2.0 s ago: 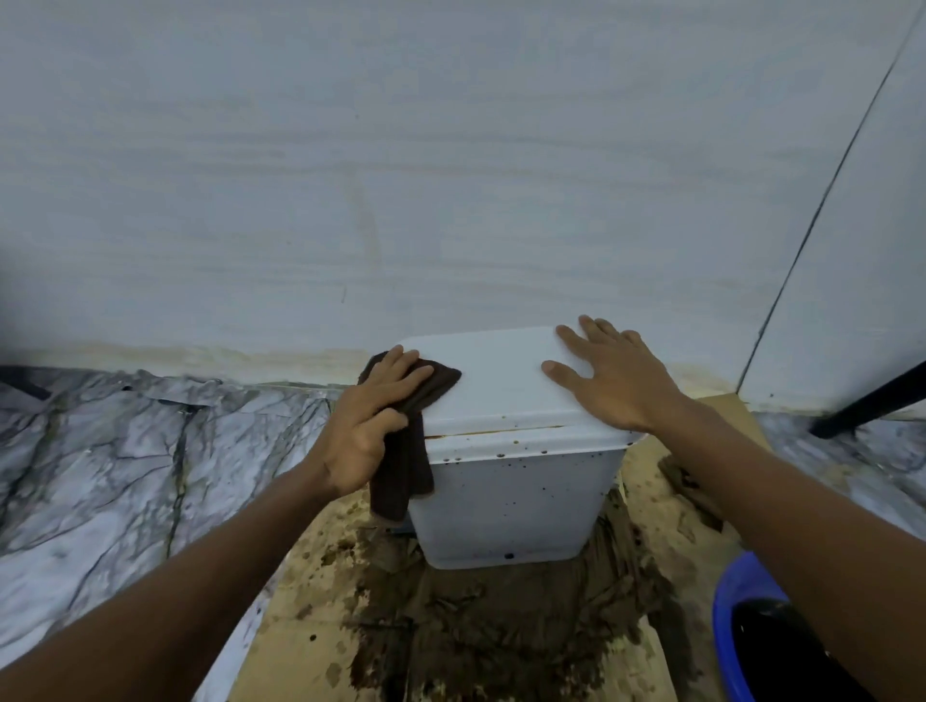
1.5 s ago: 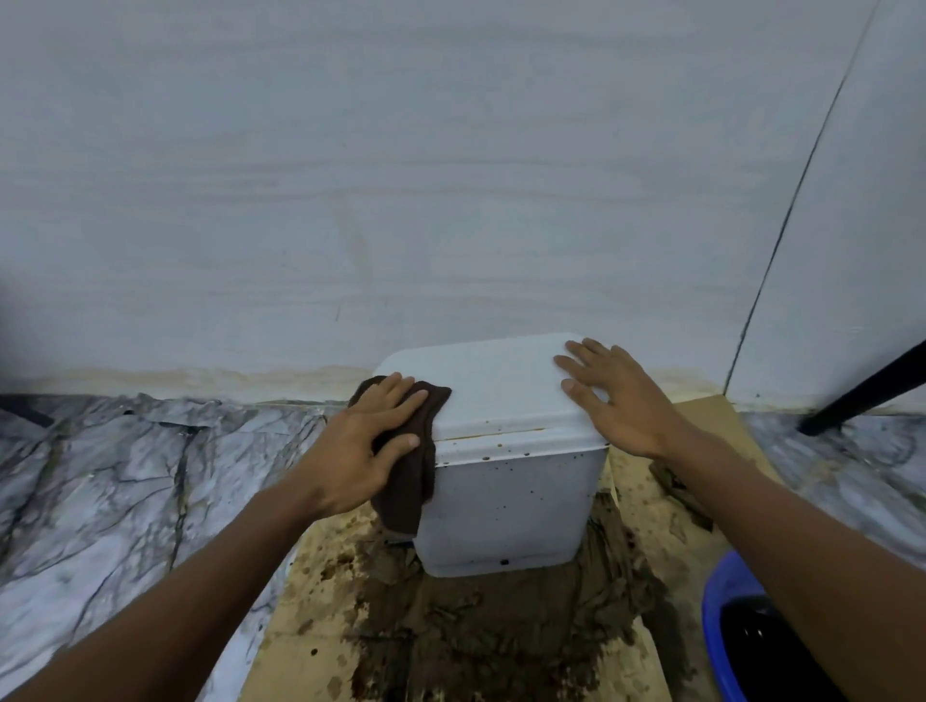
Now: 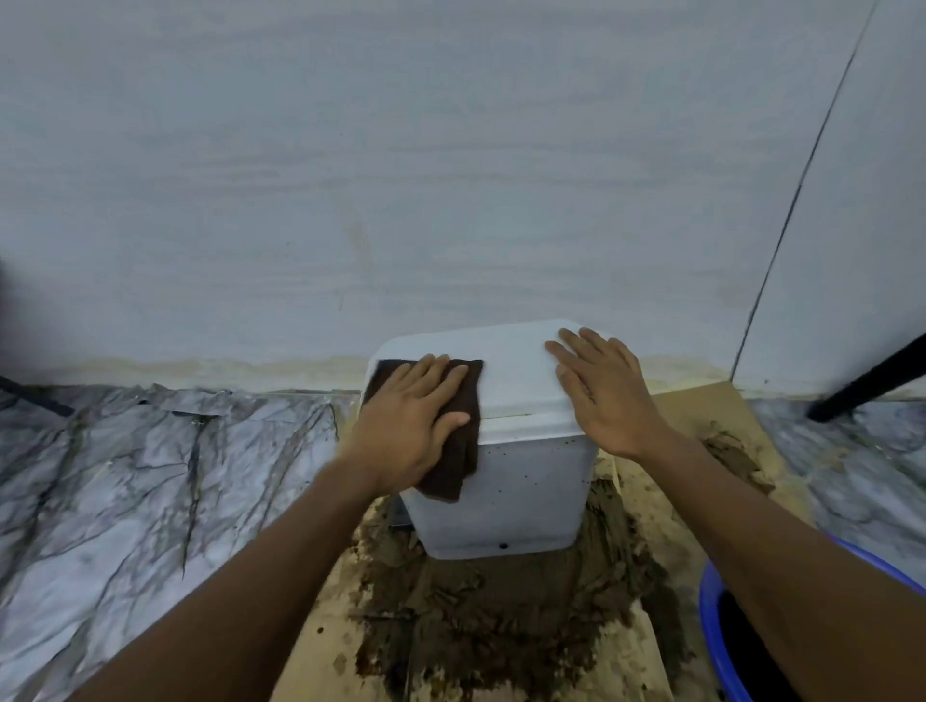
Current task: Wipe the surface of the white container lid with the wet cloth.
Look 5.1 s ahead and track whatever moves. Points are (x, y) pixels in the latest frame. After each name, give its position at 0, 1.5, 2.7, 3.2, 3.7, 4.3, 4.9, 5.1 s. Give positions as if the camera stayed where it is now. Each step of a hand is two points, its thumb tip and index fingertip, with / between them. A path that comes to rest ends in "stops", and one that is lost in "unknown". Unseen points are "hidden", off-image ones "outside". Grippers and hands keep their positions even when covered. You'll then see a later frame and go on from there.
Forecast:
dark brown cloth: (434, 420) (501, 412) (415, 425) (435, 422) (494, 416) (496, 418) (498, 420) (484, 420)
left hand: (461, 405)/(459, 358) (532, 400)/(525, 356) (421, 410)/(415, 367) (455, 411)/(452, 366) (522, 407)/(516, 360) (531, 421)/(519, 364) (534, 424)/(517, 369) (511, 420)/(505, 367)

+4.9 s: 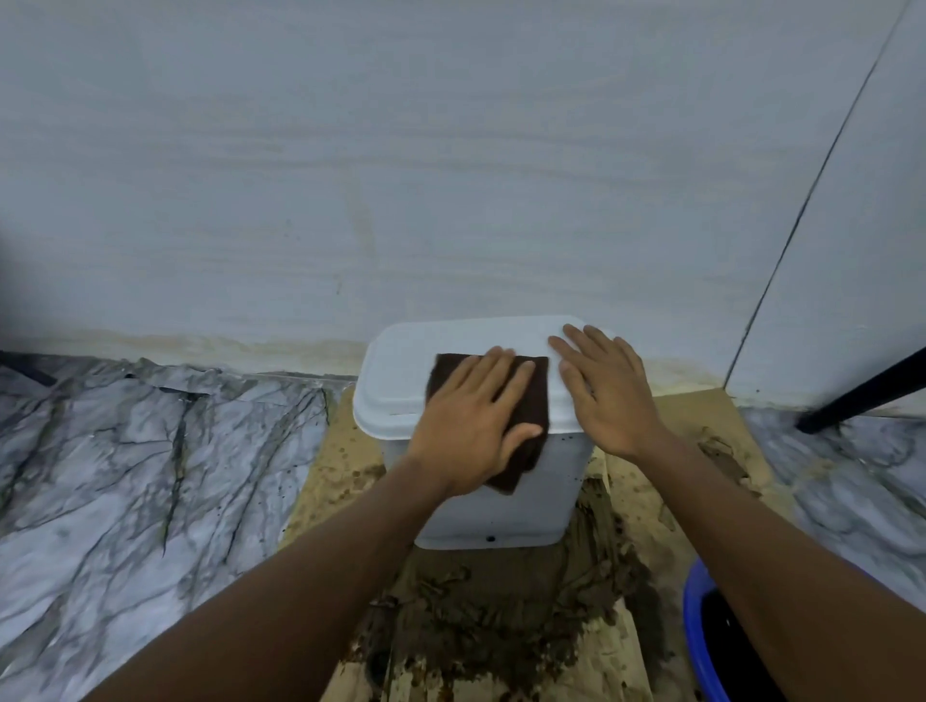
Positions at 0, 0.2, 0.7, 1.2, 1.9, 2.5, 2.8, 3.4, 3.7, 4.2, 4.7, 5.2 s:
dark brown cloth: (496, 412) (483, 412) (475, 406) (407, 411) (457, 402) (408, 408) (477, 410) (420, 406) (510, 407) (386, 410) (427, 417) (433, 385)
left hand: (533, 418)/(519, 362) (511, 413)/(507, 359) (503, 396)/(495, 347) (430, 396)/(427, 351) (489, 389)/(486, 342) (428, 397)/(422, 359) (503, 395)/(498, 347) (447, 395)/(440, 352) (539, 393)/(532, 346) (380, 392)/(395, 350) (463, 394)/(454, 349) (461, 359)/(451, 323)
right hand: (568, 360)/(554, 336) (560, 361)/(550, 335) (543, 380)/(554, 336) (544, 383)/(550, 337) (544, 378)/(552, 332) (542, 381)/(547, 336) (541, 381)/(549, 337) (540, 381)/(547, 334) (561, 368)/(551, 335) (555, 368)/(547, 334) stops

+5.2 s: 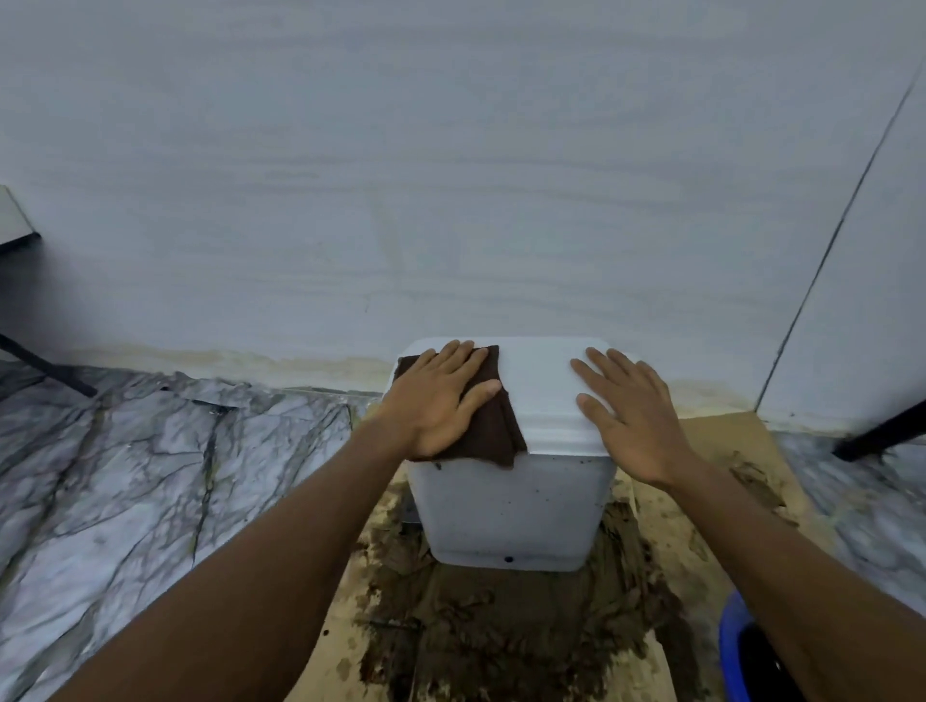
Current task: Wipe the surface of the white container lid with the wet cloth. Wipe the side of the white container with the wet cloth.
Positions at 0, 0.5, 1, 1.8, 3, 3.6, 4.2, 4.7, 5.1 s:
dark brown cloth: (463, 405) (425, 405) (546, 407) (524, 413) (588, 428) (509, 422) (491, 393) (501, 386) (477, 403)
white lidded pedal bin: (509, 453) (512, 452) (510, 453) (512, 450) (514, 460) (507, 465) (501, 453) (510, 427) (515, 423)
left hand: (492, 380)/(481, 344) (426, 420)/(436, 365) (565, 418)/(546, 366) (541, 443)/(535, 377) (633, 463)/(608, 386) (541, 447)/(524, 381) (517, 393)/(498, 355) (530, 396)/(514, 351) (504, 401)/(472, 371)
right hand: (583, 391)/(575, 357) (584, 392)/(575, 357) (593, 391)/(578, 359) (604, 382)/(587, 358) (658, 428)/(622, 389) (630, 422)/(608, 386) (583, 382)/(580, 352) (566, 334)/(566, 320) (572, 317)/(571, 310)

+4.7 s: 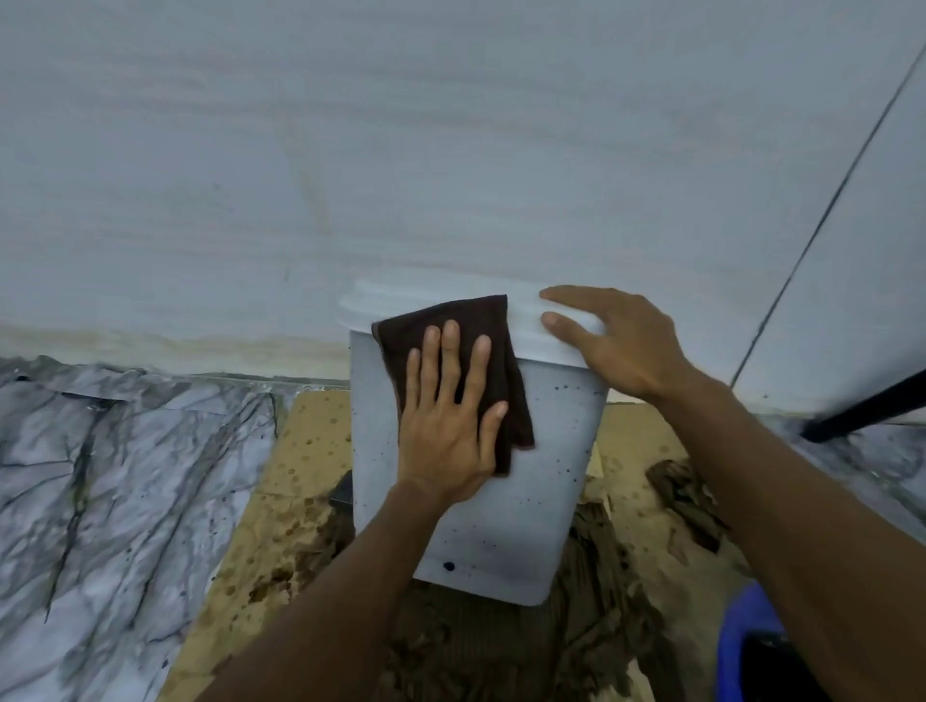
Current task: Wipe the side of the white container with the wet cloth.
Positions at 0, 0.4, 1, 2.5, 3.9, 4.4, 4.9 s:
dark brown cloth: (457, 379) (426, 398) (444, 402) (510, 512) (449, 419) (458, 399) (484, 447)
white lidded pedal bin: (470, 434) (476, 426) (478, 424) (482, 413) stops
left hand: (496, 392)/(475, 331) (460, 396)/(420, 356) (486, 392)/(440, 340) (543, 543)/(571, 499) (482, 409)/(440, 367) (491, 387)/(452, 343) (521, 433)/(483, 385)
right hand: (546, 309)/(543, 289) (552, 286)/(548, 276) (556, 288)/(551, 279) (553, 313)/(565, 286) stops

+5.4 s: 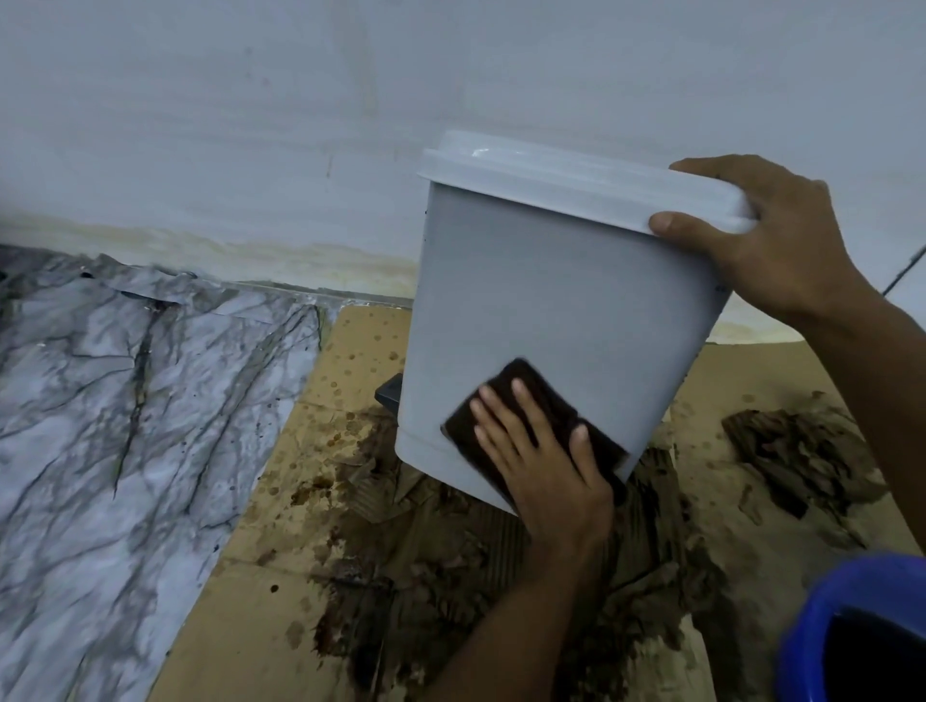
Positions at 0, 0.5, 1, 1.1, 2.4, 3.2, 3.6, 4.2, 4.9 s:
dark brown cloth: (532, 441) (574, 469) (504, 455) (545, 466) (422, 290) (420, 225) (401, 275) (401, 376) (457, 315)
white lidded pedal bin: (553, 326) (553, 327) (552, 327) (550, 329) (545, 353) (531, 403) (546, 441) (541, 488) (541, 463)
left hand: (572, 418)/(510, 381) (634, 452)/(559, 413) (554, 452)/(511, 402) (601, 481)/(583, 419) (344, 263)/(357, 240) (505, 218)/(505, 178) (499, 211)/(488, 238) (483, 329)/(496, 267) (532, 249)/(528, 212)
right hand: (662, 203)/(671, 168) (662, 203)/(673, 171) (661, 201)/(672, 169) (664, 202)/(676, 169) (653, 265)/(670, 197) (585, 456)/(619, 331) (734, 439)/(722, 293) (639, 498)/(643, 309) (639, 474)/(604, 347)

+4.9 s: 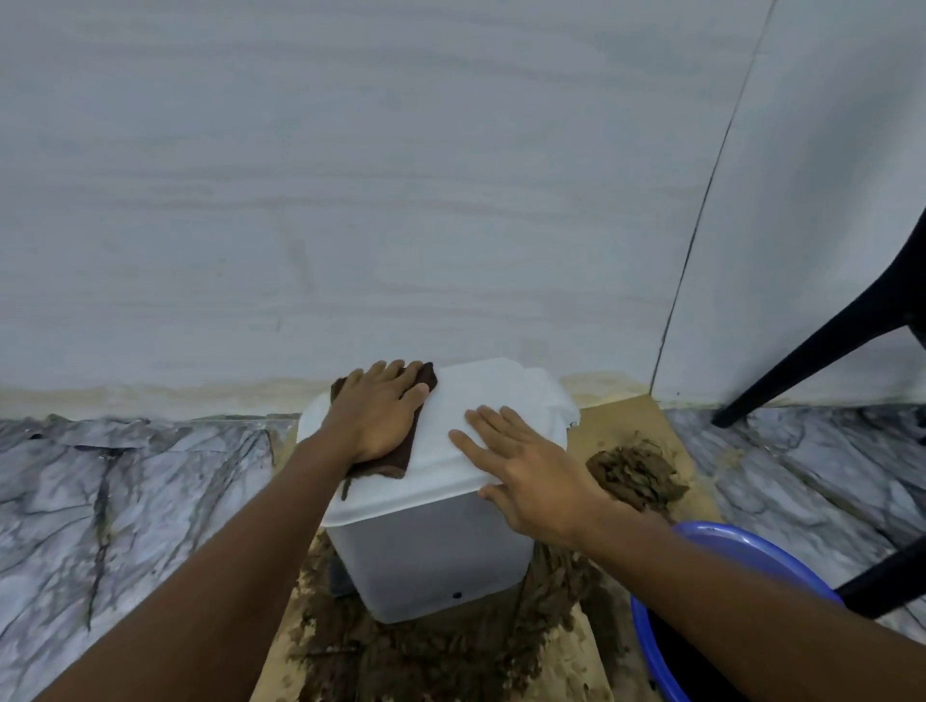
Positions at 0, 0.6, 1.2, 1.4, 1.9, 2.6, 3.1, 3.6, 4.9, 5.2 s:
dark brown cloth: (383, 418) (519, 426) (365, 445) (382, 426) (376, 436) (345, 406) (413, 449) (413, 459) (497, 357) (505, 393)
white lidded pedal bin: (437, 489) (448, 490) (446, 490) (445, 487) (431, 487) (409, 477) (462, 488) (471, 500) (499, 433) (511, 432)
left hand: (417, 380)/(416, 358) (564, 407)/(584, 394) (387, 410)/(385, 374) (405, 389)/(398, 359) (381, 394)/(362, 383) (353, 380)/(337, 378) (423, 417)/(381, 395) (428, 435)/(397, 384) (502, 372)/(475, 320) (517, 385)/(488, 335)
right hand: (479, 480)/(452, 422) (600, 455)/(580, 443) (497, 469)/(483, 403) (497, 459)/(482, 397) (504, 441)/(479, 395) (434, 453)/(415, 399) (522, 462)/(499, 402) (436, 559)/(474, 421) (545, 343)/(547, 309) (562, 327)/(556, 303)

